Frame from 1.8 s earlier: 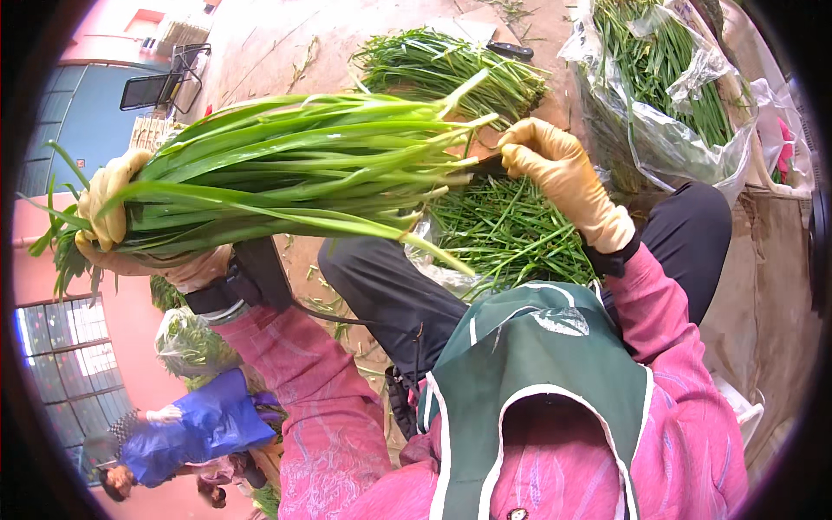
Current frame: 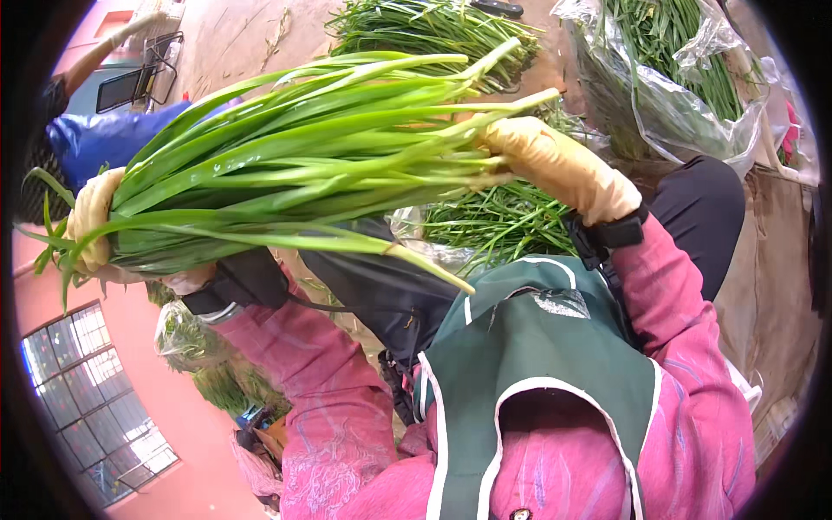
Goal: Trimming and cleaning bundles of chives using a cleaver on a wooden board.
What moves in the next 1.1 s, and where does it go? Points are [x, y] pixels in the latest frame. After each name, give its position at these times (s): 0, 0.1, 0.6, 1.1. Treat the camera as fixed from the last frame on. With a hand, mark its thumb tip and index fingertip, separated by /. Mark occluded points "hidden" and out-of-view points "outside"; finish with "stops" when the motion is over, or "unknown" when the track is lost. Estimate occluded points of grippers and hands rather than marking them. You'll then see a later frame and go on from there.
bunch of long green chives: [279, 166] [269, 196] [283, 182] [262, 168]
left hand: [80, 291]/[84, 283] [80, 291]/[83, 283] [78, 266]/[92, 248] [78, 279]/[89, 281]
right hand: [486, 136]/[455, 144] [482, 183]/[451, 165] [466, 161]/[448, 153] [519, 164]/[517, 168]

